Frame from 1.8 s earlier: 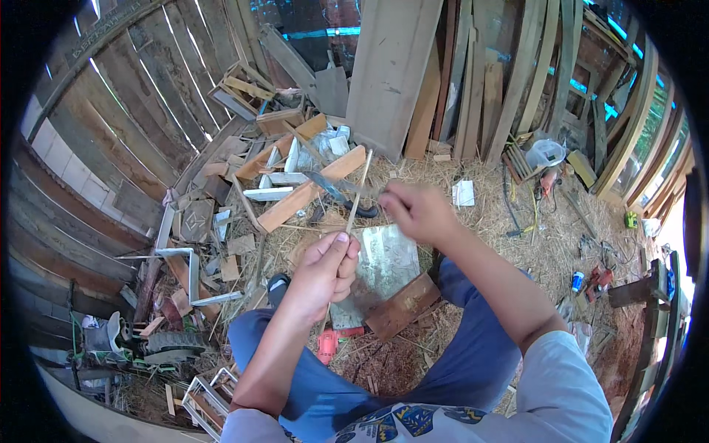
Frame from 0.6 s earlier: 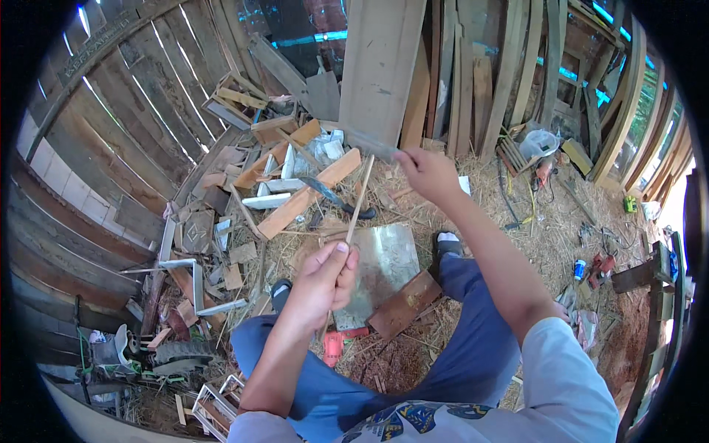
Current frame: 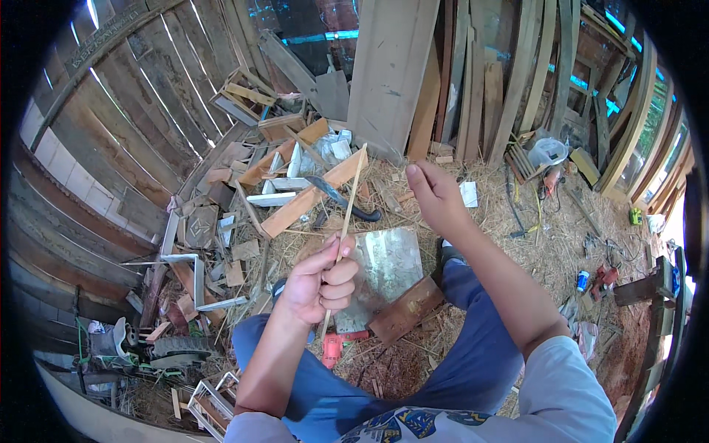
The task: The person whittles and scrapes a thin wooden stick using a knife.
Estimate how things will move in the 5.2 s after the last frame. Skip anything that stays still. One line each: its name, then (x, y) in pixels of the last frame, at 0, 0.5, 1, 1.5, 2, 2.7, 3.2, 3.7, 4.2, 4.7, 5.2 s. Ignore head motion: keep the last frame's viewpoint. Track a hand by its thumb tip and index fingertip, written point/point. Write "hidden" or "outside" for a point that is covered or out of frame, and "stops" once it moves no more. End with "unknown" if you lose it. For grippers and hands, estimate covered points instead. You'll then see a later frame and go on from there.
thin wooden stick: (343, 235) (352, 233) (349, 234) (342, 240) (337, 239) (337, 238) (344, 242) (338, 231) (338, 231) (269, 209) (285, 213)
knife with black handle: (397, 157) (384, 173) (357, 221) (376, 180) (359, 196) (350, 219) (397, 154) (345, 227) (434, 141) (368, 202) (387, 191)
left hand: (335, 242)/(340, 253) (343, 238)/(355, 256) (339, 239)/(362, 264) (338, 246)/(353, 271) (334, 242)/(345, 265) (333, 240)/(342, 255) (338, 245)/(346, 264) (334, 247)/(342, 246) (334, 245)/(347, 258) (274, 213)/(286, 211) (273, 215)/(285, 210)
right hand: (410, 169)/(416, 184) (399, 188)/(410, 194) (375, 230)/(391, 224) (386, 194)/(404, 194) (376, 204)/(390, 202) (369, 226)/(382, 222) (405, 169)/(412, 173) (361, 235)/(377, 228) (429, 149)/(433, 164) (363, 220)/(374, 232) (374, 204)/(377, 218)

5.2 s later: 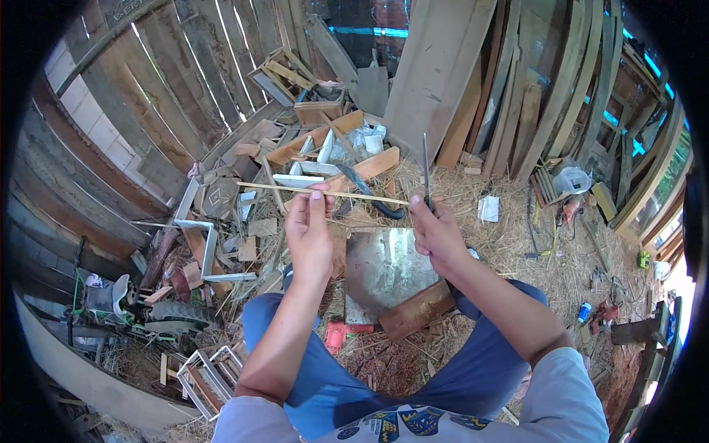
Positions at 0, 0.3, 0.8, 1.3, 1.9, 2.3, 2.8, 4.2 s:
thin wooden stick: (326, 193) (334, 192) (361, 187) (405, 194) (419, 195) (417, 185) (395, 171) (422, 192)
knife with black handle: (428, 188) (437, 183) (467, 154) (482, 142) (443, 170) (433, 182) (385, 213) (489, 136)
left hand: (315, 192)/(326, 189) (324, 193)/(334, 190) (291, 188)/(292, 183) (348, 227)/(353, 236) (378, 237)/(377, 242) (387, 234)/(391, 246) (378, 225)/(383, 235) (387, 252)/(394, 267)
right hand: (413, 199)/(413, 213) (421, 194)/(419, 208) (450, 172)/(455, 180) (465, 159)/(467, 171) (421, 183)/(423, 194) (419, 187)/(418, 195) (399, 222)/(410, 219) (491, 149)/(490, 157)

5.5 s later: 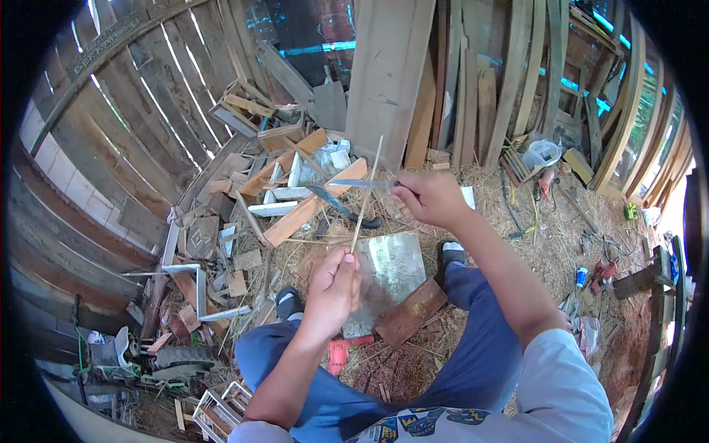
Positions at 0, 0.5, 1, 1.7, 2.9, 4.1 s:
thin wooden stick: (366, 199) (371, 206) (357, 200) (373, 205) (367, 198) (367, 181)
knife with black handle: (379, 185) (395, 160) (381, 180) (393, 165) (432, 150) (356, 244)
right hand: (389, 197)/(401, 197) (408, 177)/(417, 179) (395, 192)/(403, 193) (405, 179)/(414, 179) (439, 162)/(440, 168) (374, 249)/(390, 242)

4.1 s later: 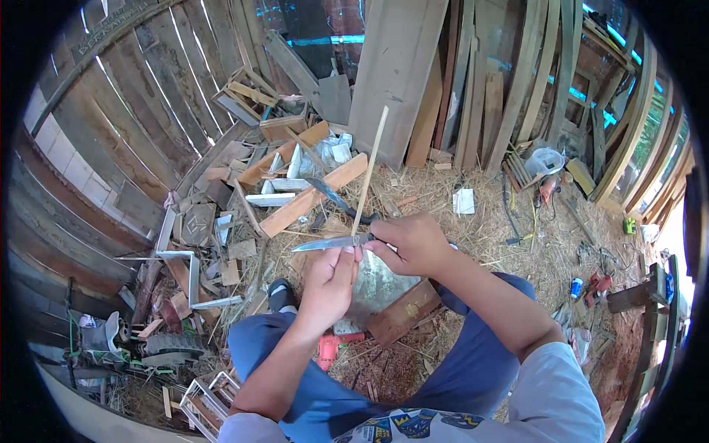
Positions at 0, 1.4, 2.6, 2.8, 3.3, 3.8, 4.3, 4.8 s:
thin wooden stick: (368, 177) (385, 190) (369, 179) (371, 179) (373, 182) (361, 181) (372, 177) (373, 183)
knife with black handle: (352, 240) (454, 139) (357, 234) (358, 232) (427, 146) (354, 227) (354, 235) (451, 145)
left hand: (350, 248)/(361, 262) (359, 262)/(367, 274) (351, 245)/(358, 258) (349, 245)/(358, 258) (350, 254)/(357, 264) (339, 240)/(350, 256) (347, 246)/(355, 259) (346, 247)/(359, 261)
right hand: (371, 247)/(387, 241) (460, 153)/(459, 158) (373, 242)/(389, 235) (376, 238)/(391, 231) (437, 164)/(441, 174) (373, 236)/(389, 233) (372, 243)/(387, 238) (454, 158)/(455, 164)

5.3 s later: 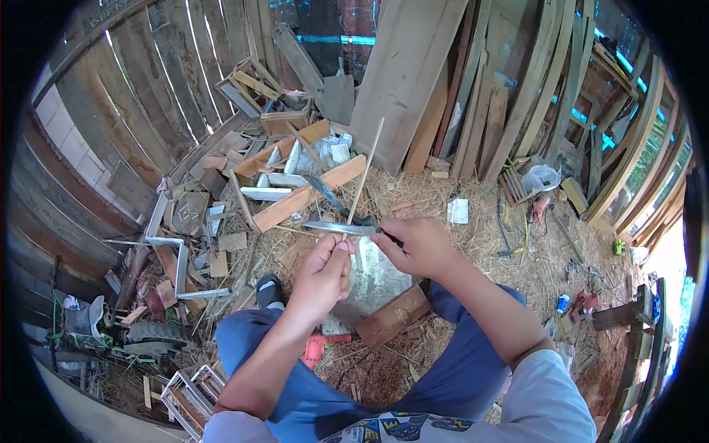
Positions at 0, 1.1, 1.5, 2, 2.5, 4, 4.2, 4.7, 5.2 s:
thin wooden stick: (363, 179) (370, 186) (382, 207) (372, 189) (377, 198) (374, 195) (399, 203) (371, 193) (379, 202)
knife with black handle: (360, 230) (356, 231) (423, 174) (350, 244) (378, 208) (374, 201) (455, 158) (358, 226) (395, 185)
left hand: (345, 242)/(354, 252) (345, 249)/(352, 261) (351, 259)/(357, 272) (344, 251)/(352, 262) (348, 253)/(354, 267) (350, 247)/(356, 261) (359, 265)/(365, 280) (348, 250)/(354, 259) (351, 254)/(355, 266)
right hand: (375, 239)/(390, 237) (373, 239)/(391, 234) (429, 183)/(438, 190) (368, 250)/(383, 247) (390, 215)/(402, 216) (394, 207)/(405, 207) (454, 168)/(456, 172) (376, 233)/(394, 233) (408, 196)/(418, 200)

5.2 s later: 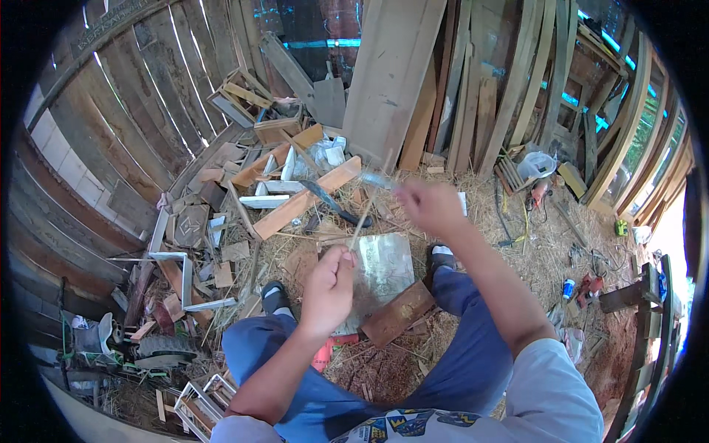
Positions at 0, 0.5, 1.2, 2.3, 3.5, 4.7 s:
thin wooden stick: (370, 202) (365, 187) (353, 176) (388, 199) (372, 194) (372, 192)
knife with black handle: (387, 184) (381, 192) (367, 204) (438, 150) (384, 190) (359, 231)
left hand: (347, 254)/(352, 266) (341, 247)/(350, 259) (339, 242)/(348, 253) (353, 258)/(358, 273) (346, 250)/(351, 263) (349, 250)/(357, 259)
right hand: (400, 193)/(410, 196) (397, 200)/(404, 203) (383, 212)/(396, 221) (446, 159)/(450, 170) (402, 201)/(411, 206) (373, 238)/(390, 237)

